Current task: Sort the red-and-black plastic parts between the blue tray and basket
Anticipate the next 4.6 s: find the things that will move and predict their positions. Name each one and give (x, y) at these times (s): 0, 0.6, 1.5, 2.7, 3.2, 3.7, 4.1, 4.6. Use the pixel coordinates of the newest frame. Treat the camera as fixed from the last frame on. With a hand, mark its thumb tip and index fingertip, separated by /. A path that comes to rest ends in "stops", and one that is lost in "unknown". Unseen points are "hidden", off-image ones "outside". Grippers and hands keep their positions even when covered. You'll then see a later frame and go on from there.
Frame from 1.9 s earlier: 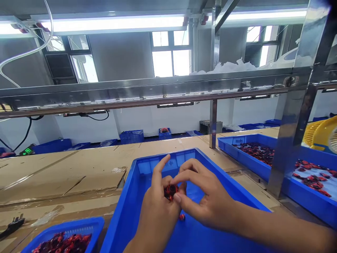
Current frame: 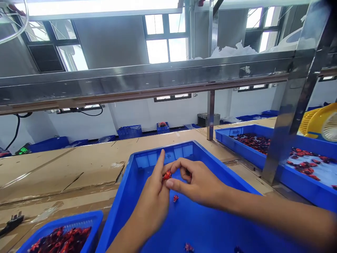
small bunch of red-and-black plastic parts: (166, 176) (167, 178) (163, 189) (164, 178) hidden hidden hidden hidden
red-and-black plastic part: (169, 175) (176, 179) (179, 178) (168, 187) (138, 53) hidden hidden hidden
left hand: (171, 176)/(163, 152) (175, 178)/(171, 157) (170, 165)/(169, 191) (164, 176)/(172, 165) unknown
right hand: (168, 182)/(173, 177) (177, 185)/(178, 177) (181, 185)/(178, 176) (174, 188)/(169, 183) (140, 47)/(143, 52) (188, 160)/(182, 144) outside/(203, 222) (153, 245)/(149, 213)

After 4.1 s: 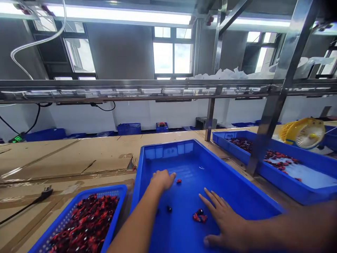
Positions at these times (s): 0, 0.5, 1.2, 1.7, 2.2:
left hand: (174, 175)/(169, 174) (167, 152)/(169, 159) (162, 150)/(166, 160) (166, 157)/(170, 166) (165, 152)/(170, 161)
right hand: (209, 244)/(201, 195) (166, 205)/(160, 187) (166, 252)/(152, 218) (149, 230)/(144, 225) unknown

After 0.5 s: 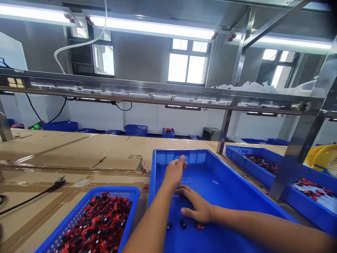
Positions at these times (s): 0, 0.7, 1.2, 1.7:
left hand: (185, 158)/(186, 166) (180, 155)/(183, 166) (184, 163)/(187, 174) (185, 158)/(188, 169)
right hand: (183, 217)/(175, 196) outside/(167, 229) (160, 243)/(154, 236) unknown

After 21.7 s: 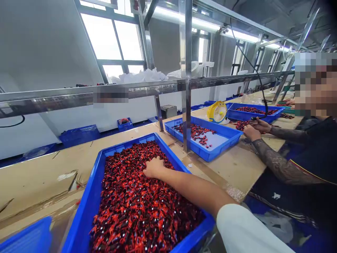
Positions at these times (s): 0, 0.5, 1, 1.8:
handful of red-and-black plastic parts: hidden (144, 175) (140, 174) (132, 173)
right hand: (144, 171)/(146, 166) (134, 177)/(138, 172) unknown

